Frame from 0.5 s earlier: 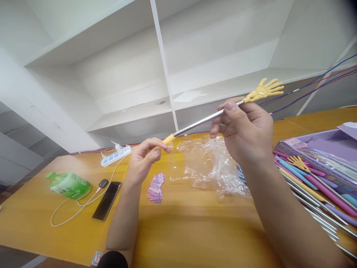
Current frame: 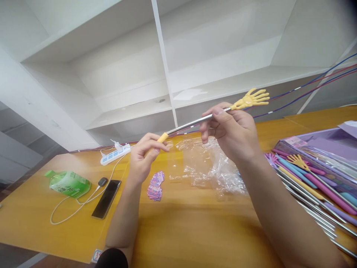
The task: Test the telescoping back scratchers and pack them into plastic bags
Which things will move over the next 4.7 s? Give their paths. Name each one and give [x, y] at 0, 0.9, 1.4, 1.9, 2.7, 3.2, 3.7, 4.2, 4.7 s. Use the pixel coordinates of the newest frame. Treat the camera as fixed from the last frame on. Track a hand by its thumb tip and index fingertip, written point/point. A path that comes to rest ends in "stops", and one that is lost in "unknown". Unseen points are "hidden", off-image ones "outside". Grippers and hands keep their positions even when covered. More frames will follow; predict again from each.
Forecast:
yellow telescoping back scratcher: [201, 120] [201, 129] [202, 129] [200, 128] [193, 126] [195, 138] [188, 139] stops
left hand: [159, 148]/[168, 151] [158, 158]/[166, 166] [157, 158]/[165, 165] [156, 156]/[163, 164] [155, 154]/[165, 161] [159, 149]/[167, 156] [153, 147]/[160, 154] [156, 148]/[163, 155] [157, 148]/[163, 154]
right hand: [212, 108]/[205, 118] [212, 113]/[205, 125] [214, 113]/[201, 126] [214, 115]/[198, 128] [226, 101]/[213, 103] [221, 106]/[219, 121] [207, 112]/[214, 127] [208, 113]/[214, 128] [206, 115]/[214, 129]

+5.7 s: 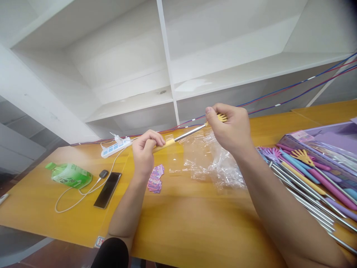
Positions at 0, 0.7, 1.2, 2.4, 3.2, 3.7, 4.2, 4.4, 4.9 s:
yellow telescoping back scratcher: [186, 134] [186, 135] [186, 135] [182, 134] [177, 146] [178, 147] [175, 144] [176, 143] [175, 138]
left hand: [156, 142]/[161, 148] [157, 142]/[161, 149] [159, 143]/[163, 149] [157, 137]/[162, 137] [180, 147]/[181, 145] [184, 148]/[185, 148] [179, 146]/[177, 145] [178, 144]/[177, 144] [171, 140]/[170, 142]
right hand: [205, 109]/[214, 124] [203, 111]/[213, 125] [202, 111]/[212, 125] [195, 117]/[203, 126] [187, 143]/[191, 150] [187, 145]/[188, 152] [194, 141]/[185, 147] [195, 140]/[185, 145] [198, 133]/[186, 138]

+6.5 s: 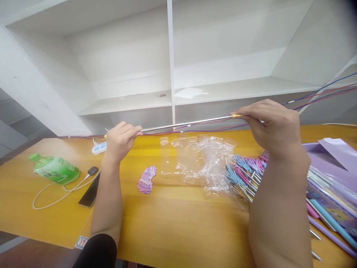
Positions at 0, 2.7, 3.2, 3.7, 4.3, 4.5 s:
yellow telescoping back scratcher: [180, 124] [205, 120] [196, 119] [189, 122] [183, 128] [181, 127]
left hand: [142, 132]/[142, 132] [127, 128]/[115, 133] [123, 125]/[117, 134] [134, 129]/[131, 138] [143, 137]/[141, 144] [144, 138]/[143, 144]

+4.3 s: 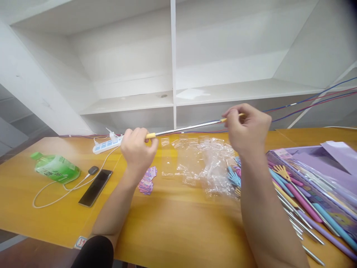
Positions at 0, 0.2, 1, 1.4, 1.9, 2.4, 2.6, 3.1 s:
yellow telescoping back scratcher: [185, 128] [183, 128] [170, 137] [161, 137] [165, 142] [169, 137] [171, 132] [176, 127]
left hand: [144, 137]/[143, 144] [145, 138]/[145, 144] [154, 140]/[155, 147] [148, 139]/[150, 144] [157, 139]/[156, 145] [166, 138]/[158, 143] [155, 133]/[147, 138] [144, 130]/[136, 135]
right hand: [237, 111]/[228, 115] [230, 111]/[221, 117] [194, 128]/[189, 135] [181, 135]/[180, 140] [184, 142]/[182, 148] [195, 132]/[190, 140] [207, 126]/[201, 134] [227, 121]/[222, 126]

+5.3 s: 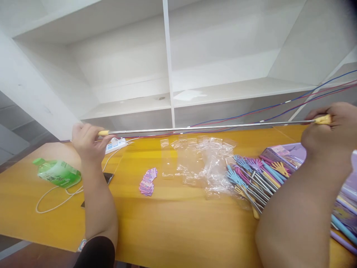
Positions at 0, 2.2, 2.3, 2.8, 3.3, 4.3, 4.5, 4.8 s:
yellow telescoping back scratcher: [208, 127] [203, 127] [199, 128] [200, 128] [188, 130] [173, 138] [158, 146] [160, 147]
left hand: [114, 131]/[106, 135] [97, 145]/[96, 146] [103, 145]/[102, 147] [108, 146]/[107, 148] [126, 144]/[128, 145] [137, 145]/[141, 149] [144, 148]/[149, 153] [144, 147]/[149, 152]
right hand: [306, 125]/[304, 119] [289, 113]/[279, 109] [282, 111]/[273, 109] [278, 111]/[270, 110] [243, 115]/[233, 115] [208, 127]/[199, 127] [182, 143]/[173, 147] [183, 142]/[176, 146]

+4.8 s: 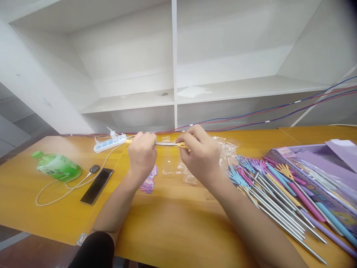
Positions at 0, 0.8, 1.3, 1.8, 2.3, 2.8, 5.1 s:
yellow telescoping back scratcher: [163, 144] [160, 143] [161, 141] [163, 133] [164, 130] [177, 126] [224, 126]
left hand: [145, 143]/[151, 149] [142, 143]/[148, 148] [143, 142]/[148, 147] [133, 136]/[135, 139] [124, 134]/[125, 137] [119, 133]/[119, 136] [102, 133]/[99, 136]
right hand: [187, 140]/[179, 144] [182, 143]/[179, 145] [188, 139]/[183, 143] [206, 130]/[201, 134] [220, 125]/[213, 129] [252, 121]/[244, 123] unknown

